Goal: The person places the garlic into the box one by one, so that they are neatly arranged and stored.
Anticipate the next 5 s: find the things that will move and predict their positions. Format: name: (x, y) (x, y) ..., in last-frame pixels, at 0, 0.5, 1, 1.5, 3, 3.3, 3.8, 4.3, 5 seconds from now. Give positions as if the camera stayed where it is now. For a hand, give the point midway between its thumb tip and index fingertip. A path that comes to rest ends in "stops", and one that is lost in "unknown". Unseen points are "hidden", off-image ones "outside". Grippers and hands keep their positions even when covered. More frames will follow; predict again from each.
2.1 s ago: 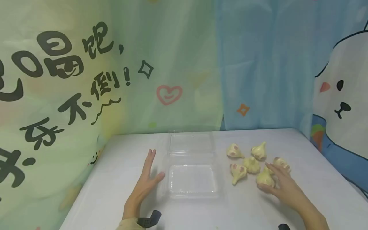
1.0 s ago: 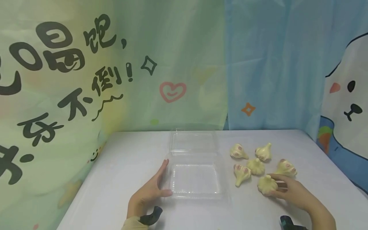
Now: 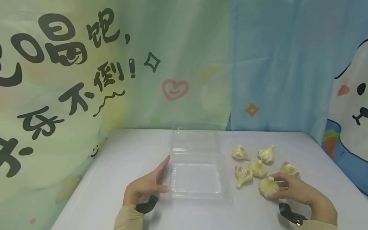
pale yellow garlic bulb: (269, 188) (267, 186) (268, 186) (267, 185) (266, 184) (265, 184) (265, 183) (266, 183) (267, 177)
right hand: (271, 182) (271, 181) (270, 180) (270, 180) (268, 179) (269, 180) (268, 180) (269, 179) (270, 174)

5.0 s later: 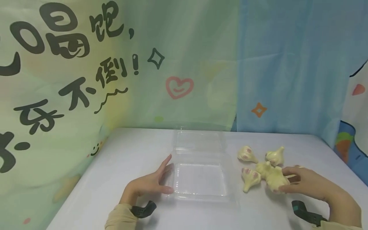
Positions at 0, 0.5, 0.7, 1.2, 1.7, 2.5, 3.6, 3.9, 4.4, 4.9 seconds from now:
pale yellow garlic bulb: (277, 180) (273, 172) (269, 169) (257, 164) (237, 162) (202, 158) (186, 163) (186, 163) (185, 166) (184, 166)
right hand: (280, 177) (276, 169) (273, 167) (260, 162) (240, 159) (207, 155) (192, 160) (191, 161) (191, 163) (190, 164)

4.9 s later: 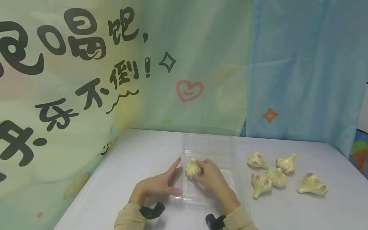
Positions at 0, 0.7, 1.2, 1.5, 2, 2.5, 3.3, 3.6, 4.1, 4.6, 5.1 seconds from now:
right hand: (199, 167) (198, 168) (198, 168) (198, 168) (199, 167) (200, 163) (251, 143) (292, 145) (314, 166) (311, 176) (310, 178)

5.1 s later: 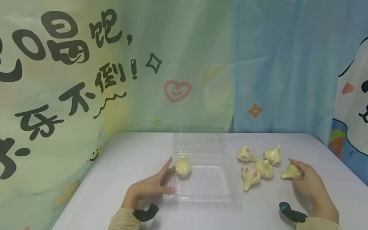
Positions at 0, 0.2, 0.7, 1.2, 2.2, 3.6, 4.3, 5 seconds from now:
purple-streaked garlic bulb: (294, 171) (293, 171) (293, 170) (293, 168) (285, 158) (254, 145) (239, 148) (232, 150)
right hand: (294, 167) (294, 166) (292, 166) (293, 162) (286, 154) (254, 140) (240, 142) (235, 145)

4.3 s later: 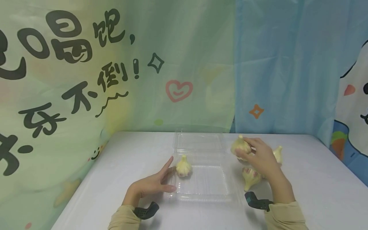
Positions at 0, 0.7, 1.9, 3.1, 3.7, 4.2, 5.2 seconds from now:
purple-streaked garlic bulb: (241, 148) (233, 150) (226, 156) (219, 161) (218, 163) stops
right hand: (241, 143) (236, 145) (230, 154) (223, 159) stops

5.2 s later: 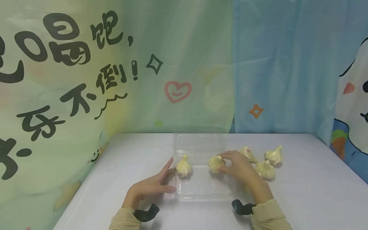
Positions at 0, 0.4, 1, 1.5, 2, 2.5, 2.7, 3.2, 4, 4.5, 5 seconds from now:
right hand: (221, 161) (221, 162) (221, 164) (221, 165) (221, 164) (220, 162) (220, 160) (236, 147) (265, 148) (269, 159) (267, 161)

